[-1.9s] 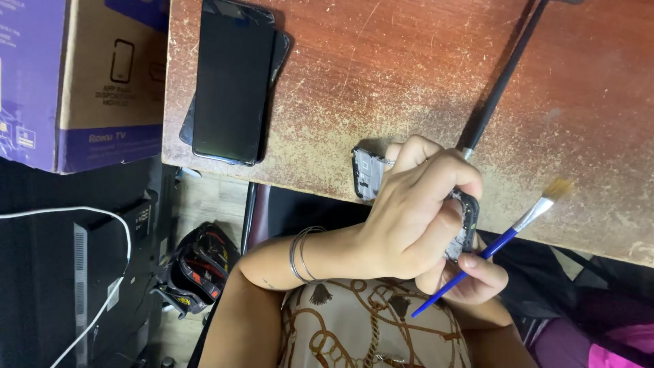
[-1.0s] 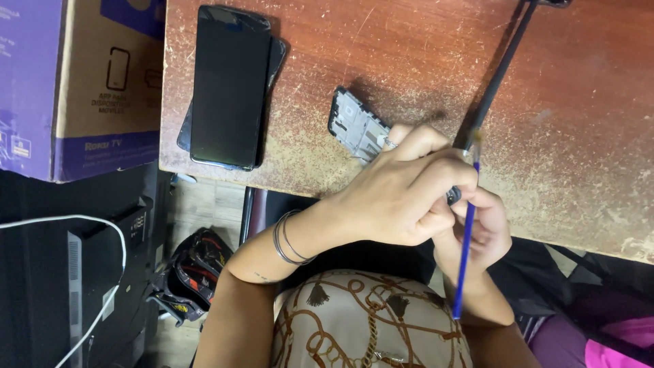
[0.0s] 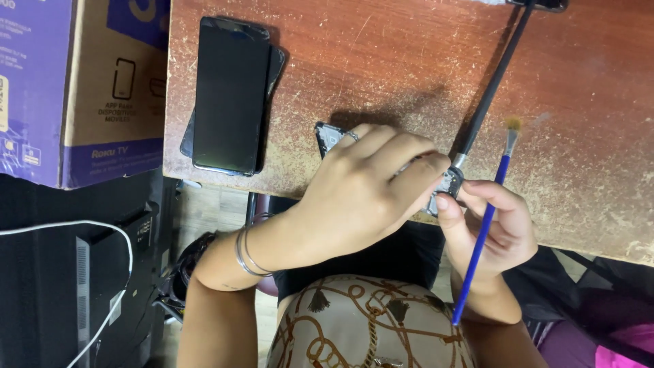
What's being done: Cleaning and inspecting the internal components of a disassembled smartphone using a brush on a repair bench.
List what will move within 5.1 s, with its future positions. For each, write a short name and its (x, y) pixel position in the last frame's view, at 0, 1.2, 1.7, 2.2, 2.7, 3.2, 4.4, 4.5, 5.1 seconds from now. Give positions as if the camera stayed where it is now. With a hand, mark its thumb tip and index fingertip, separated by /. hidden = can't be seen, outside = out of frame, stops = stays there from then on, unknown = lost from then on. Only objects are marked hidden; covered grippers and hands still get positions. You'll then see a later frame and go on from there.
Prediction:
disassembled smartphone frame: (390, 167) (474, 173) (483, 174) (486, 178) (482, 174) (470, 173) (464, 165) (458, 164) (446, 157)
blue-handled paintbrush: (486, 221) (573, 182) (592, 162) (580, 165) (592, 161) (550, 154) (549, 138) (545, 138) (527, 134)
left hand: (440, 171)/(440, 164) (478, 152)/(484, 130) (466, 161)/(498, 138) (478, 157)/(492, 141) (472, 150)/(488, 129) (493, 133)/(489, 105) (459, 142)/(471, 117) (454, 138)/(470, 114) (428, 121)/(448, 112)
right hand: (441, 199)/(470, 188) (497, 167)/(528, 165) (514, 147)/(544, 135) (507, 154)/(537, 143) (512, 148)/(546, 133) (490, 144)/(512, 131) (492, 130)/(515, 112) (490, 129)/(513, 111) (475, 126)/(494, 111)

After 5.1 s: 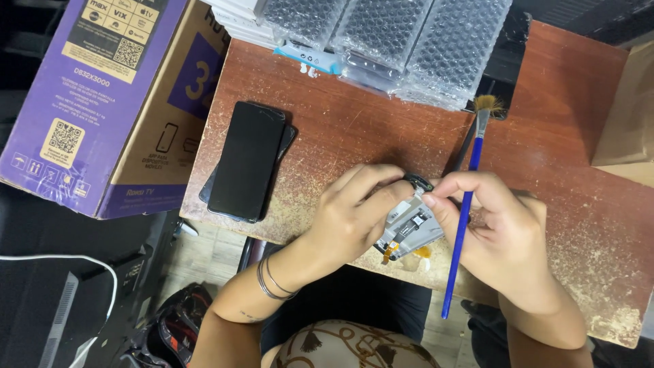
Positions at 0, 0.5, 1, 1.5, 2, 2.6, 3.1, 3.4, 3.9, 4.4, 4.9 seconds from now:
disassembled smartphone frame: (408, 220) (405, 215) (403, 215) (402, 215) (401, 199) (390, 189) (395, 203) (399, 204) (393, 213) (392, 210) (388, 219)
blue-handled paintbrush: (465, 208) (468, 206) (463, 205) (446, 203) (453, 195) (469, 179) (462, 171) (457, 189) (445, 190) (441, 192) (439, 194)
left hand: (393, 192)/(408, 187) (393, 187)/(400, 181) (406, 189)/(408, 180) (396, 187)/(402, 181) (395, 184)/(405, 164) (388, 204)/(383, 154) (380, 214)/(386, 192) (382, 217)/(385, 195) (379, 220)/(385, 202) stops
right hand: (429, 199)/(441, 190) (429, 196)/(442, 186) (428, 197)/(438, 190) (416, 197)/(424, 189) (419, 182)/(429, 187) (421, 169)/(451, 185) (410, 177)/(447, 187) (413, 191)/(447, 200) (414, 188)/(431, 196) (411, 189)/(432, 192) (410, 190)/(426, 198)

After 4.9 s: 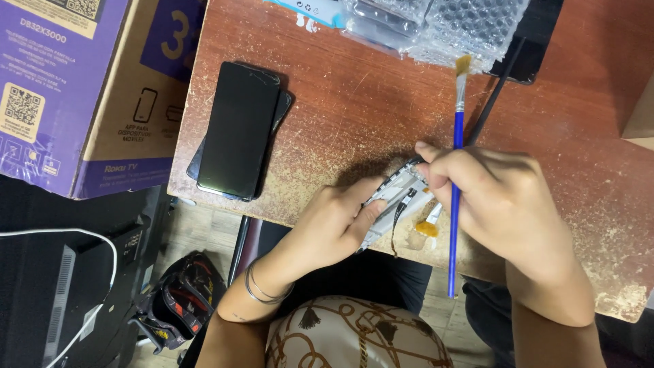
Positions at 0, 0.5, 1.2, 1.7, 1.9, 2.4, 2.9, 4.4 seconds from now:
disassembled smartphone frame: (395, 201) (392, 198) (394, 191) (399, 184) (405, 183) (405, 185) (407, 183) (419, 166)
blue-handled paintbrush: (457, 176) (461, 165) (547, 215) (554, 209) (562, 204) (588, 196) (597, 190) (498, 207)
left hand: (384, 204)/(387, 184) (377, 202)/(383, 181) (375, 199)/(379, 179) (380, 196)/(387, 172) (383, 196)/(391, 171) (387, 195)/(392, 173) (390, 194)/(394, 174) (423, 178)/(423, 148)
right hand: (422, 170)/(442, 180) (413, 170)/(441, 174) (589, 225)/(498, 214) (551, 180)/(493, 201) (556, 184)/(501, 188) (561, 164)/(501, 193) (562, 158)/(507, 188) (444, 187)/(457, 155)

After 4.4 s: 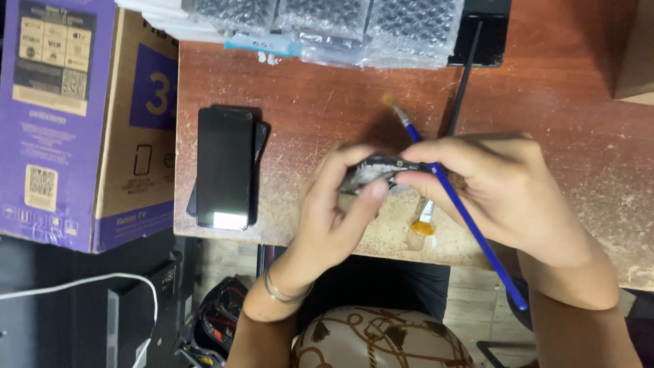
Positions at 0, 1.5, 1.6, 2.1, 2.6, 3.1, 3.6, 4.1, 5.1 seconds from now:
disassembled smartphone frame: (376, 174) (385, 176) (385, 176) (379, 184) (375, 187) (377, 188) (378, 191) (376, 179) (380, 180)
blue-handled paintbrush: (457, 202) (439, 201) (439, 202) (426, 215) (424, 218) (423, 215) (422, 219) (428, 205) (425, 207)
left hand: (381, 186)/(378, 156) (366, 164)/(382, 153) (366, 163)/(384, 149) (363, 175)/(379, 164) (358, 179)/(381, 167) (360, 178)/(381, 170) (361, 188)/(380, 175) (371, 172)/(378, 144) (365, 171)/(371, 150)
right hand: (404, 191)/(409, 158) (390, 180)/(403, 157) (390, 180)/(402, 154) (384, 189)/(397, 167) (383, 190)/(398, 175) (385, 192)/(401, 173) (384, 196)/(400, 179) (387, 184)/(404, 162) (384, 186)/(407, 162)

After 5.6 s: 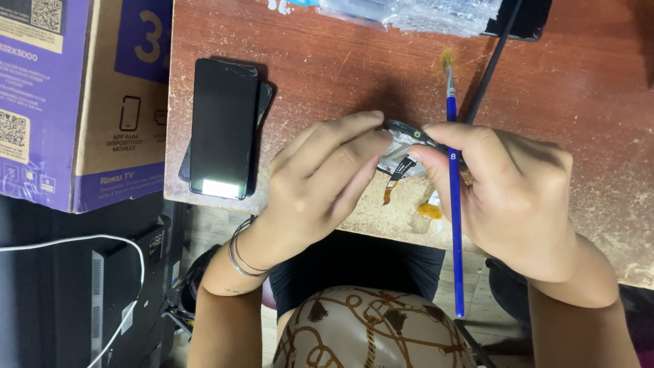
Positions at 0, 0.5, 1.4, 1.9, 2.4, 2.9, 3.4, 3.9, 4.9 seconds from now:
left hand: (377, 158)/(385, 137) (385, 161)/(391, 140) (374, 160)/(393, 143) (370, 150)/(386, 138) (387, 146)/(392, 142) (378, 144)/(384, 136) (391, 139)/(399, 127) (387, 139)/(402, 135) (390, 138)/(404, 128)

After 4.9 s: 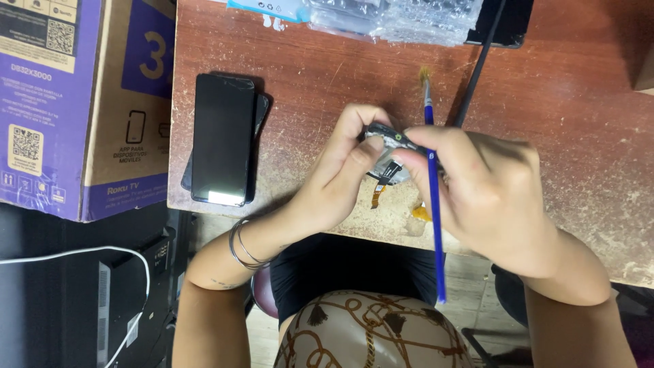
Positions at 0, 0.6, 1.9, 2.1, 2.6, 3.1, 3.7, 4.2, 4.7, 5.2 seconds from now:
disassembled smartphone frame: (389, 157) (417, 213) (401, 189) (399, 201) (397, 204) (393, 195) (396, 174) stops
blue-handled paintbrush: (434, 184) (548, 176) (453, 190) (464, 192) (549, 77) (411, 101) stops
left hand: (375, 139)/(390, 131) (402, 216)/(406, 195) (395, 204)/(398, 167) (388, 208)/(391, 179) (379, 210)/(384, 184) (376, 202)/(382, 178) (385, 199)/(388, 163) (393, 200)/(395, 164) stops
right hand: (396, 161)/(415, 134) (441, 176)/(444, 151) (416, 160)/(415, 144) (427, 164)/(421, 147) (502, 105)/(561, 148) (447, 83)/(452, 81) (409, 168)/(409, 165) (426, 166)/(430, 173) (404, 165)/(405, 169) (419, 153)/(416, 155)

